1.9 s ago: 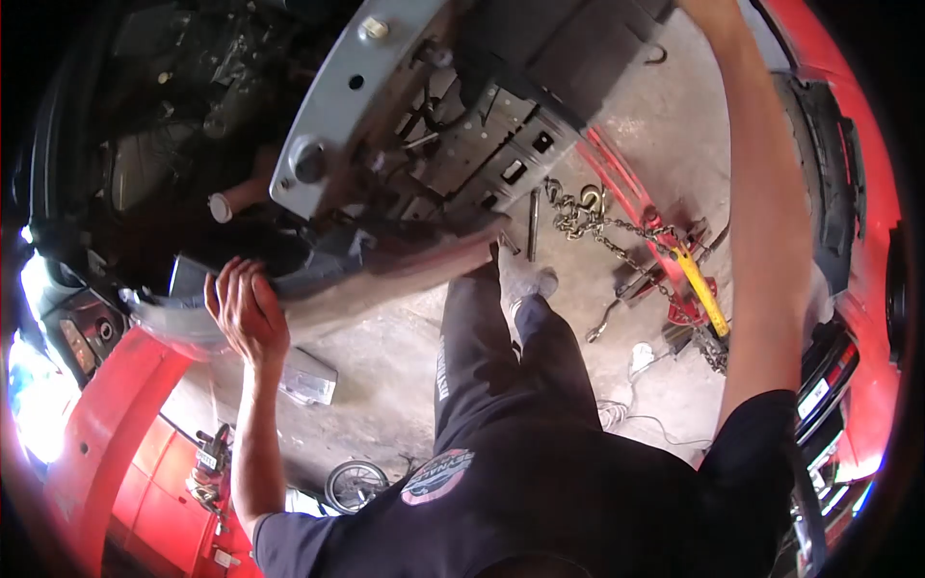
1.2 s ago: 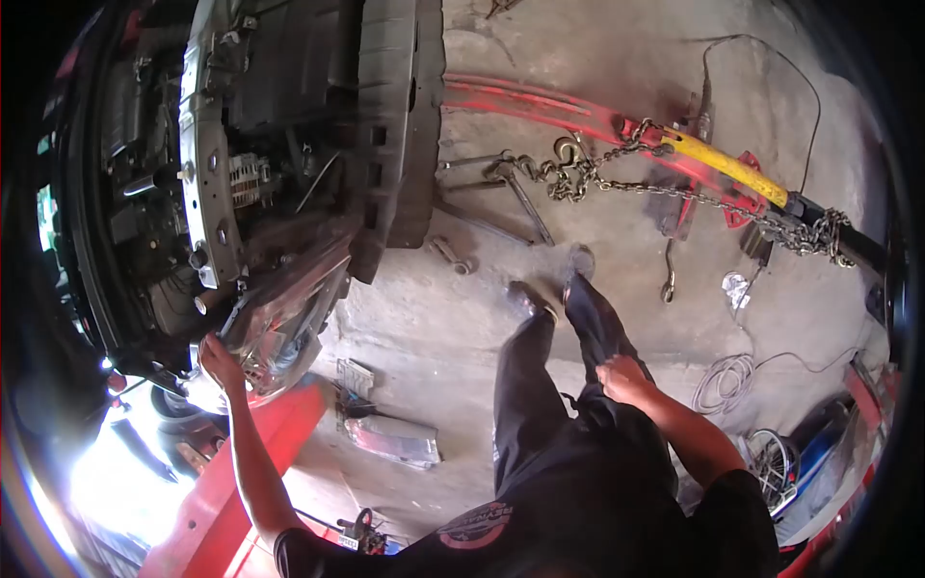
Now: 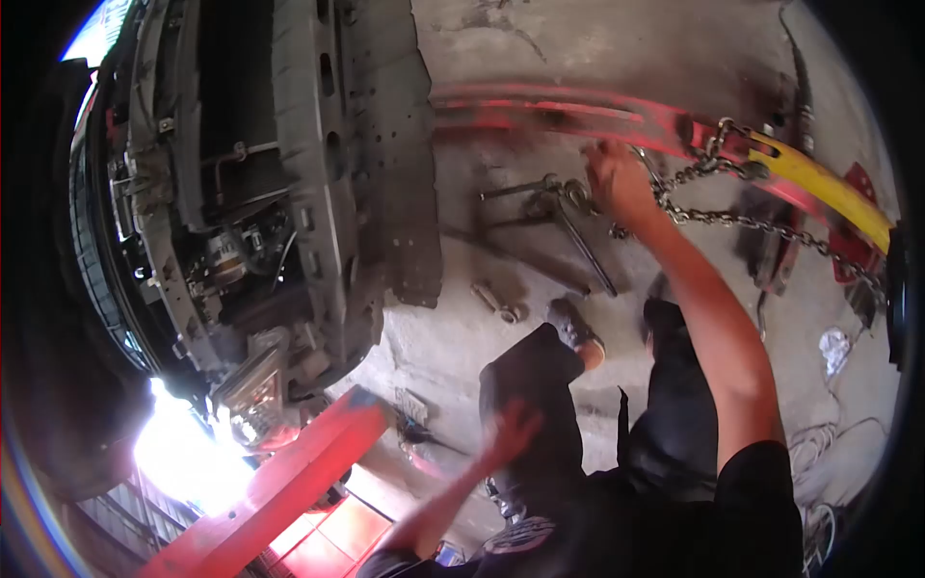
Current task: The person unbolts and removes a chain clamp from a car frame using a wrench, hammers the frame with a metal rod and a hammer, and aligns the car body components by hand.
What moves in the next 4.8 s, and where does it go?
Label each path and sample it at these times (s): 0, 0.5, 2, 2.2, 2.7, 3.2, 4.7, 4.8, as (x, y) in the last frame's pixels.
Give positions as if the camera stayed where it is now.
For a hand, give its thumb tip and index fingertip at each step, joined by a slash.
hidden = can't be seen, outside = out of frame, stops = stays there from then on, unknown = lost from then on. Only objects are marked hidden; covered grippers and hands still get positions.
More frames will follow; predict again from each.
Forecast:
left hand: (537, 417)/(529, 402) (433, 183)/(416, 160) (456, 218)/(424, 193) (457, 240)/(430, 215) (467, 251)/(432, 232) (468, 253)/(432, 233) (485, 241)/(473, 239) (483, 220)/(481, 216)
right hand: (592, 172)/(590, 158) (563, 109)/(575, 102) (570, 112)/(575, 108) (569, 107)/(574, 103) (559, 102)/(560, 95) (550, 105)/(554, 98) (557, 233)/(570, 224) (566, 239)/(579, 229)

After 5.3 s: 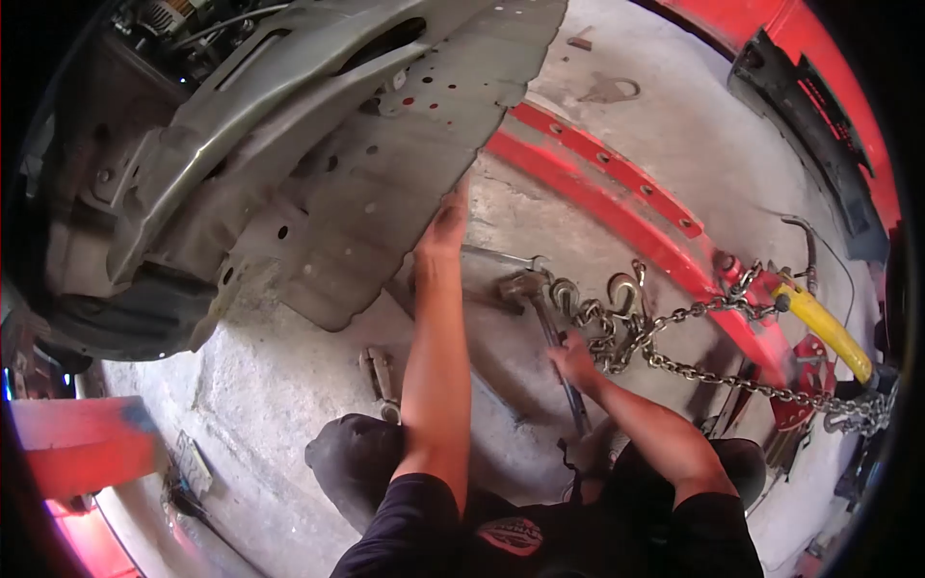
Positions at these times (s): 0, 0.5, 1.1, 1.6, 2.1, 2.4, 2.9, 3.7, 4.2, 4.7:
claw hammer with dark metal pipe handle: (556, 347) (550, 282) (546, 230) (560, 181) (550, 166) (537, 156) (530, 161) (538, 152) (543, 154) (554, 141)
left hand: (397, 173)/(417, 143) (437, 198)/(452, 192) (547, 184)/(553, 197) (574, 185)/(566, 183) (569, 170)/(561, 168) (554, 168)/(547, 167) (551, 174)/(544, 180) (566, 162)/(559, 159) (564, 165)/(564, 172) (581, 158)/(583, 167)
right hand: (547, 356)/(556, 342) (547, 282)/(549, 271) (559, 285)/(568, 247) (574, 248)/(582, 213) (562, 229)/(567, 195) (542, 223)/(551, 195) (539, 212)/(536, 195) (558, 197)/(550, 179) (580, 181)/(566, 166) (602, 176)/(583, 168)

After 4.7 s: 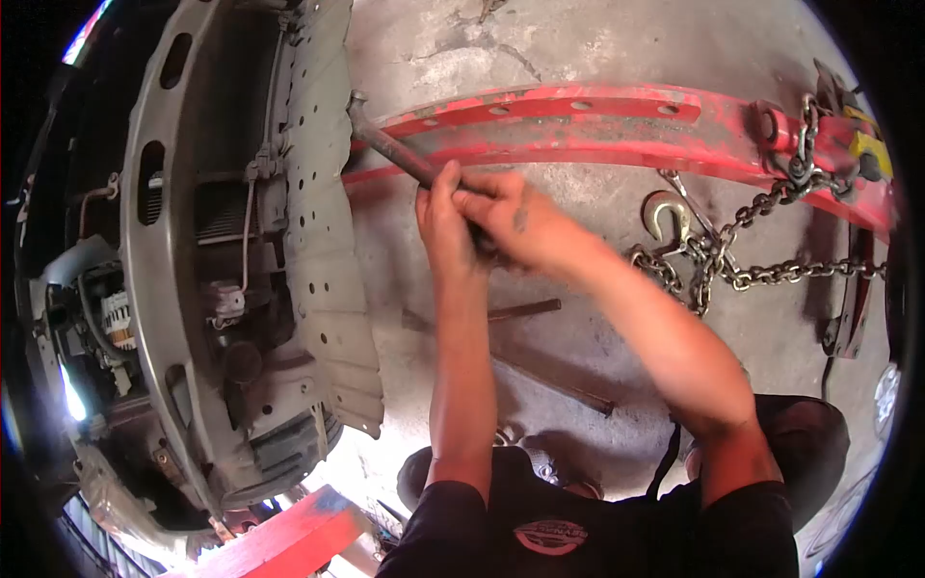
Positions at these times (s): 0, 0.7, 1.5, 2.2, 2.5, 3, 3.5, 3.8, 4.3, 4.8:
claw hammer with dark metal pipe handle: (413, 163) (436, 117) (443, 145) (451, 149) (451, 149) (451, 149) (440, 148) (435, 157) (436, 155) (441, 146)
ball-peen hammer with yellow band: (513, 311) (513, 311) (513, 311) (513, 311) (515, 336) (603, 289) (279, 168) (288, 150) (274, 116) (324, 135)
left hand: (449, 160)/(466, 163) (473, 99)/(495, 103) (477, 155)/(507, 150) (489, 204)/(518, 190) (442, 219)/(447, 197) (448, 187)/(464, 178) (465, 141)/(487, 126) (452, 140)/(479, 149) (464, 145)/(478, 152) (474, 140)/(483, 140)
right hand: (466, 187)/(452, 182) (529, 141)/(532, 136) (512, 184)/(516, 172) (544, 336)/(526, 315) (540, 347)/(538, 329) (691, 330)/(703, 299) (372, 232)/(375, 170) (366, 199)/(382, 135) (338, 168)/(360, 113) (342, 135)/(349, 103)

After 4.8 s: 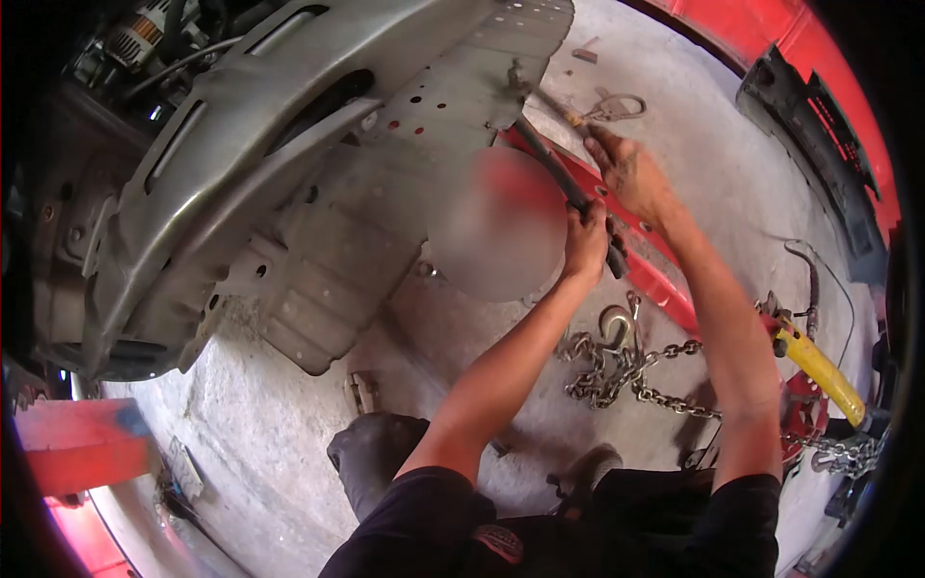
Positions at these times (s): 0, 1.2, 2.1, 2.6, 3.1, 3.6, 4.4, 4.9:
ball-peen hammer with yellow band: (559, 110) (608, 80) (629, 79) (639, 76) (560, 114) (551, 110) (545, 88) (555, 114)
right hand: (586, 129)/(586, 115) (631, 122)/(632, 107) (644, 127)/(645, 112) (646, 129)/(650, 108) (592, 134)/(595, 113) (586, 146)/(581, 115) (582, 137)/(579, 104) (593, 154)/(589, 123)

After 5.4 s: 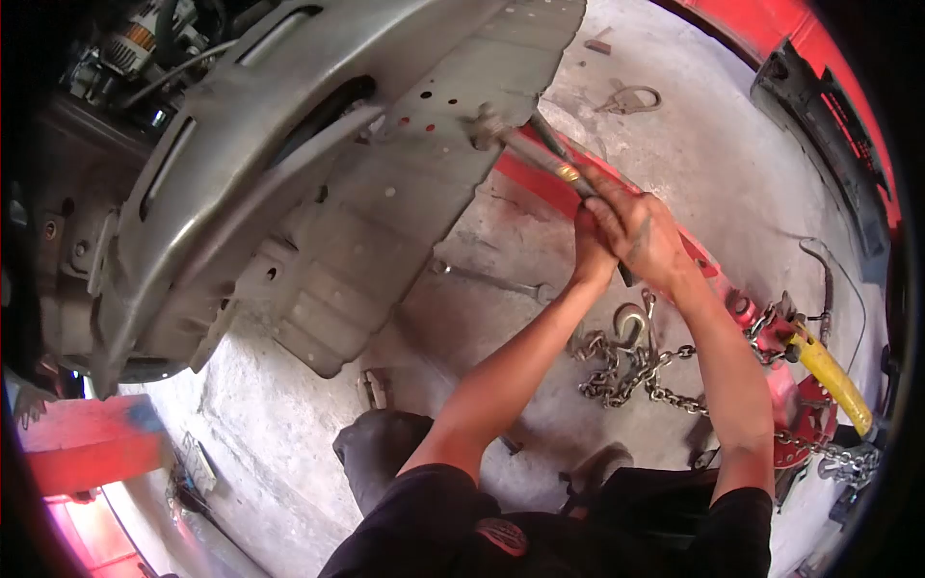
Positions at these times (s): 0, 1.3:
claw hammer with dark metal pipe handle: (558, 150) (578, 184)
ball-peen hammer with yellow band: (542, 158) (539, 178)
left hand: (618, 201)/(615, 202) (592, 214)/(610, 223)
right hand: (595, 199)/(589, 156) (551, 248)/(565, 221)

